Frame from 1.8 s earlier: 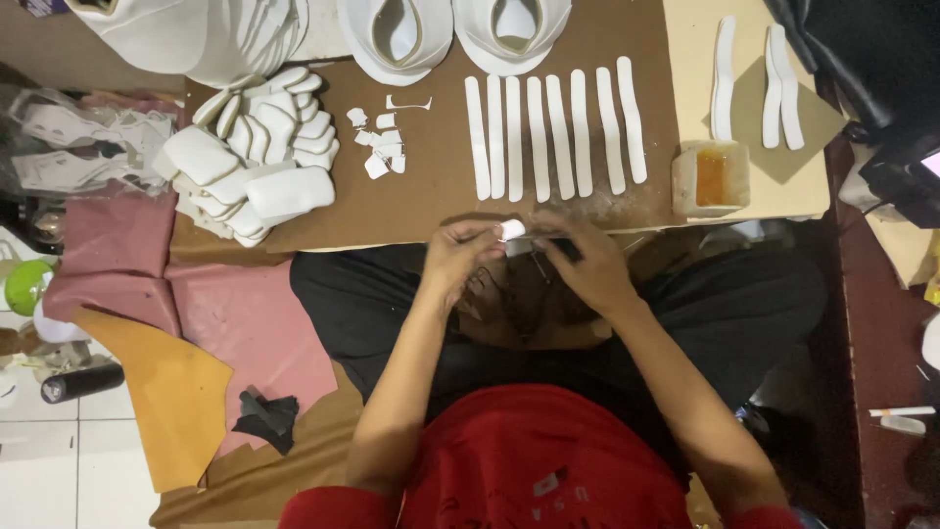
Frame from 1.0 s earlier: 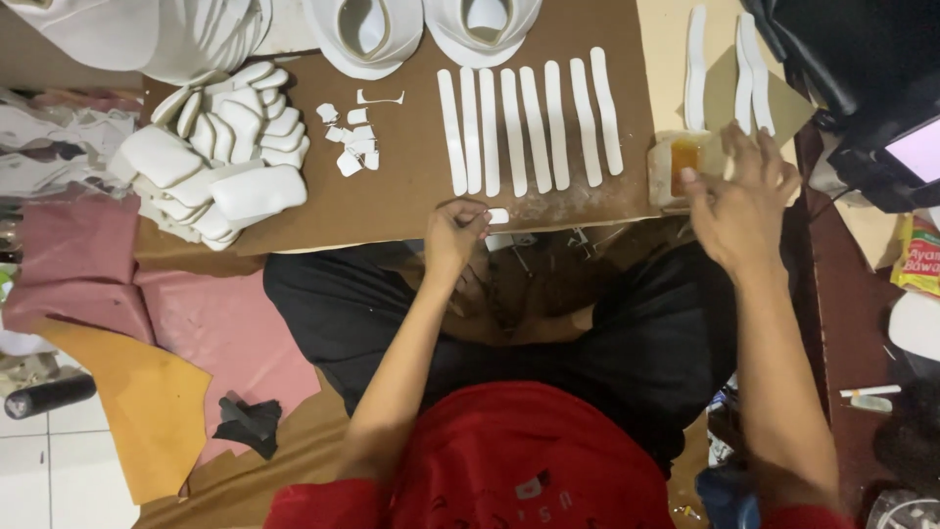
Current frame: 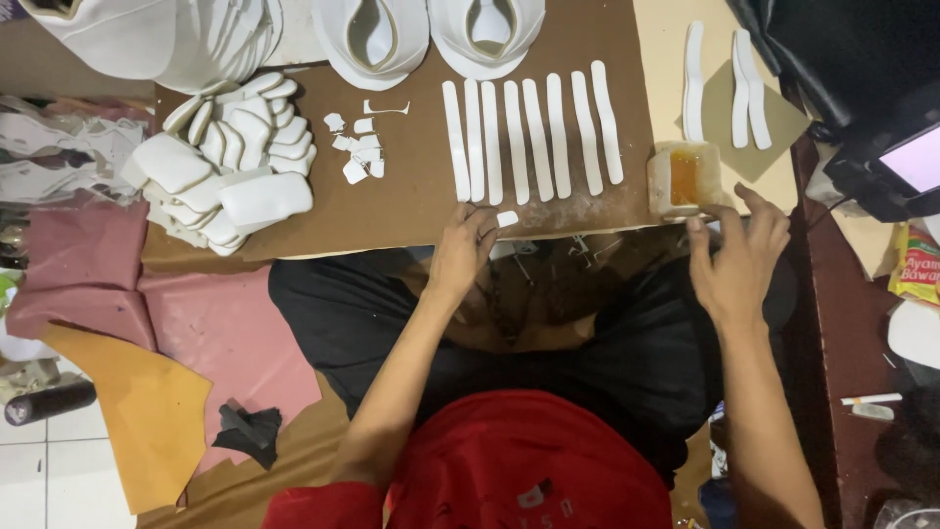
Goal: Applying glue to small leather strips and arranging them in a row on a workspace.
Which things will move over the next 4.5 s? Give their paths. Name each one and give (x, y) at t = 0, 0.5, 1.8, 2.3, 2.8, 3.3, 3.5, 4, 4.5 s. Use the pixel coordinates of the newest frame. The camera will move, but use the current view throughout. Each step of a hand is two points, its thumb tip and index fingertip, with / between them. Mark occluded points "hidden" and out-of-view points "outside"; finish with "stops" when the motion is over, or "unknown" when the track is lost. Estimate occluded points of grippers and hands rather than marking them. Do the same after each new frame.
small white leather tab: (507, 219) (508, 219) (506, 220) (503, 221) (478, 213) (431, 97) stops
left hand: (495, 231)/(499, 212) (497, 232)/(496, 215) (500, 231)/(496, 213) (504, 230)/(498, 213) (473, 231)/(457, 232) (422, 107)/(419, 96) (423, 110)/(417, 96) (368, 132)/(371, 117) (372, 117)/(361, 109)
right hand: (696, 221)/(706, 209) (725, 232)/(762, 214) (533, 254)/(511, 225) (536, 252)/(511, 223) (555, 235)/(550, 215) (556, 237)/(553, 215) (553, 236)/(553, 215) (583, 245)/(583, 218) (707, 221)/(720, 197)

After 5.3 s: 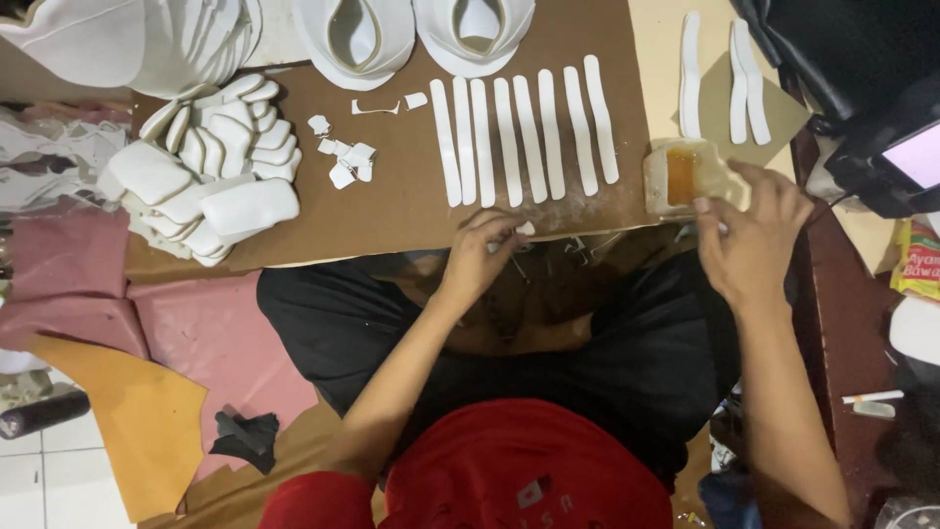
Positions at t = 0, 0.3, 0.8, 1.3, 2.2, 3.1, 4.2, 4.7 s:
small white leather tab: (526, 228) (525, 225) (521, 224) (516, 223) (519, 224) (426, 131) (418, 114) (418, 114)
small white leather tab: (319, 123) (319, 123) (319, 123) (319, 123) (319, 123) (319, 123) (320, 120) (302, 111)
left hand: (523, 237)/(527, 220) (518, 233)/(525, 215) (516, 232)/(514, 219) (511, 232)/(510, 218) (512, 235)/(508, 217) (402, 136)/(415, 139) (336, 115)/(308, 119) (295, 121)/(295, 114)
right hand: (702, 203)/(699, 207) (702, 215)/(704, 212) (609, 248)/(617, 246) (541, 254)/(526, 227) (556, 259)/(527, 236) (574, 234)/(588, 203) (577, 233)/(588, 201) (582, 234)/(602, 197)

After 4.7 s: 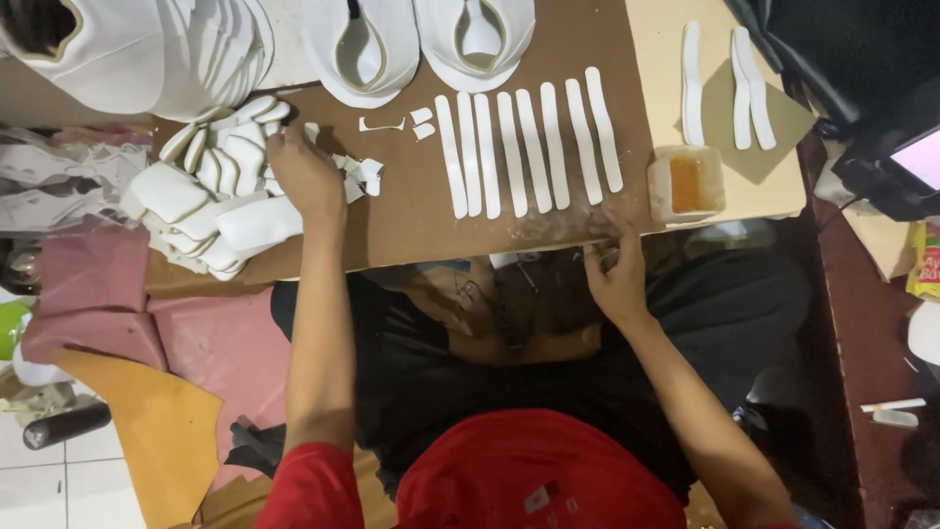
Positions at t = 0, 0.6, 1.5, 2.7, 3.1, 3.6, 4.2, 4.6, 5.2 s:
small white leather tab: (311, 131) (335, 144) (344, 151) (498, 217) (446, 208) (466, 207) (535, 232) (543, 230) (545, 230)
left hand: (305, 140)/(305, 133) (330, 144)/(329, 149) (347, 159)/(339, 145) (492, 231)/(493, 218) (446, 214)/(431, 182) (357, 159)/(361, 143) (513, 233)/(508, 219) (538, 238)/(539, 229) (541, 239)/(540, 236)
right hand: (587, 245)/(605, 208) (590, 247)/(604, 210) (587, 249)/(602, 213) (501, 215)/(519, 174) (455, 196)/(465, 163) (475, 196)/(493, 159) (551, 224)/(574, 197) (551, 224)/(578, 206) (566, 262)/(557, 238)

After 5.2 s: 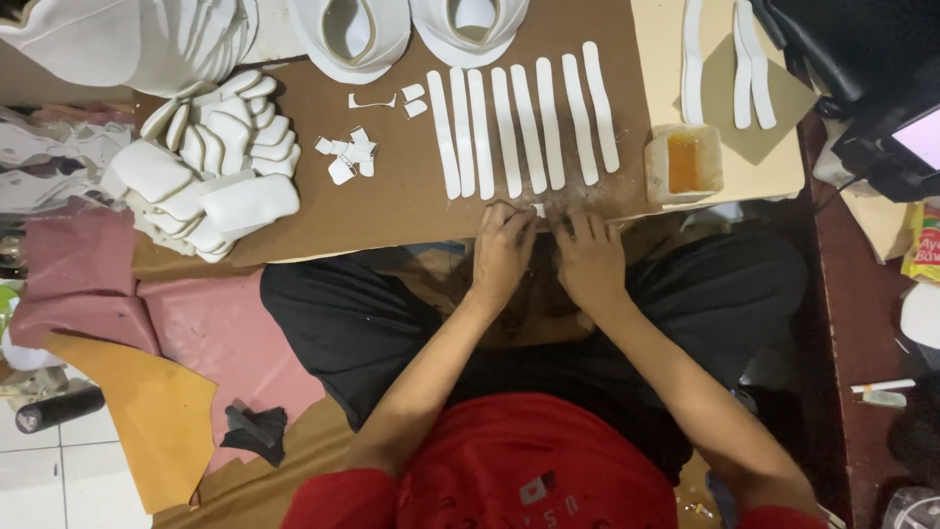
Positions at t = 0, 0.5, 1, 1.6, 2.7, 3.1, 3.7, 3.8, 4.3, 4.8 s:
small white leather tab: (539, 210) (542, 211) (545, 211) (546, 213) (418, 132) stops
small white leather tab: (360, 135) (360, 135) (360, 135) (360, 135) (359, 133) (359, 133) (333, 116) (344, 134) (548, 216) (554, 208)
left hand: (535, 220)/(534, 217) (534, 223)/(530, 210) (533, 222)/(534, 206) (538, 221)/(543, 209) (363, 127)/(367, 121) (362, 138)/(358, 128) (339, 122)/(346, 116) (351, 137)/(347, 137) (547, 220)/(544, 212) (545, 212)/(538, 212)
right hand: (561, 243)/(552, 218) (557, 248)/(547, 211) (567, 252)/(544, 212) (589, 238)/(578, 218) (658, 224)/(658, 206) (687, 181)/(707, 155) (719, 163)/(710, 164) (703, 186)/(705, 191) (705, 204)/(726, 180) (589, 242)/(577, 218)

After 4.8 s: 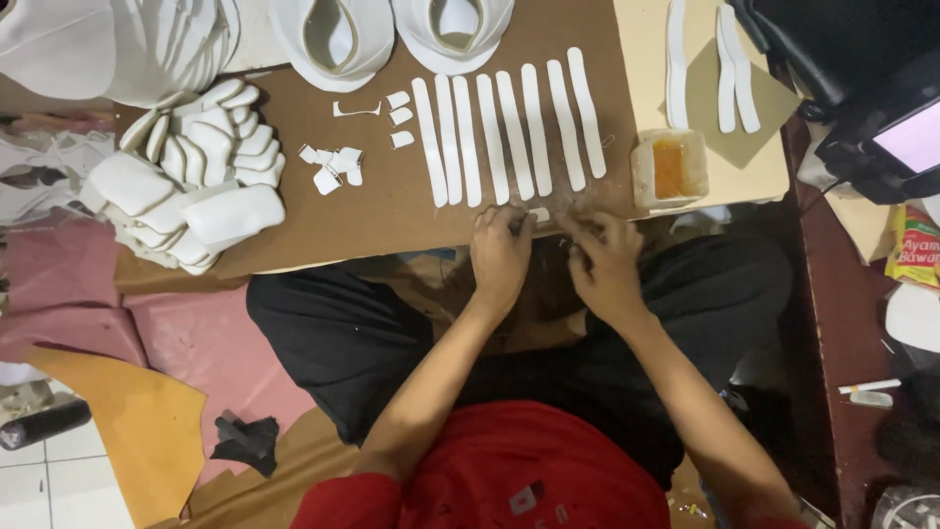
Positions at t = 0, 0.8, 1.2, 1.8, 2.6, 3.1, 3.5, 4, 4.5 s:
small white leather tab: (539, 215) (536, 214) (538, 214) (538, 220) (411, 161) hidden hidden hidden (370, 166)
left hand: (531, 219)/(524, 218) (525, 223)/(526, 216) (527, 225)/(524, 212) (531, 226)/(523, 223) (391, 161)/(392, 157) (335, 169)/(338, 160) (329, 179)/(327, 178) (353, 193)/(346, 193) (369, 184)/(360, 170)
right hand: (575, 249)/(562, 224) (553, 253)/(539, 215) (556, 258)/(536, 215) (577, 246)/(565, 224) (586, 249)/(580, 223) (578, 245)/(573, 216) (571, 251)/(559, 222) (573, 252)/(566, 227) (574, 252)/(568, 225)

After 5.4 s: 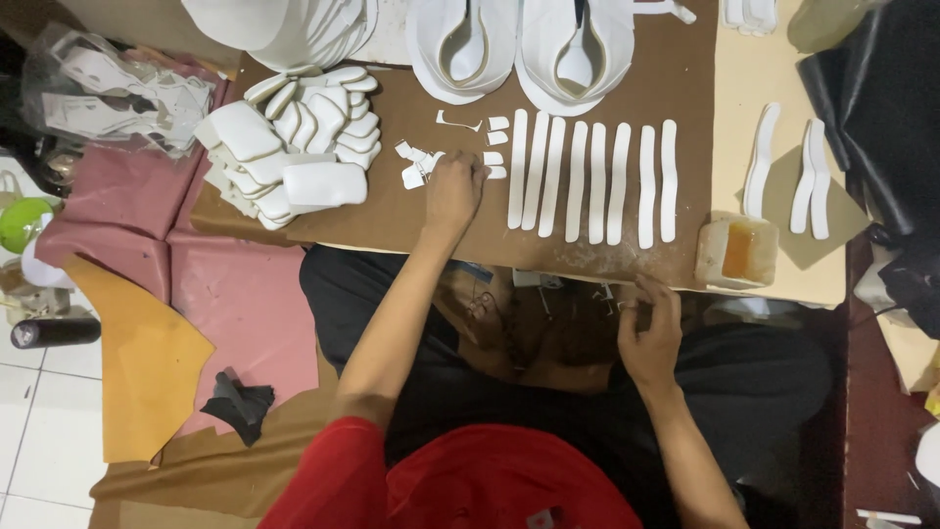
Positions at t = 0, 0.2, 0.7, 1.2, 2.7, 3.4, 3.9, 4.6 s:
left hand: (487, 171)/(478, 172) (480, 167)/(478, 166) (544, 253)/(536, 251) (455, 220)/(469, 223) (582, 259)/(578, 254) (583, 270)/(581, 250) stops
right hand: (636, 301)/(638, 278) (637, 300)/(639, 278) (552, 256)/(599, 211) (561, 308)/(589, 290) (722, 258)/(743, 265) (765, 293)/(775, 282) (615, 292)/(629, 272) (602, 302)/(599, 267)

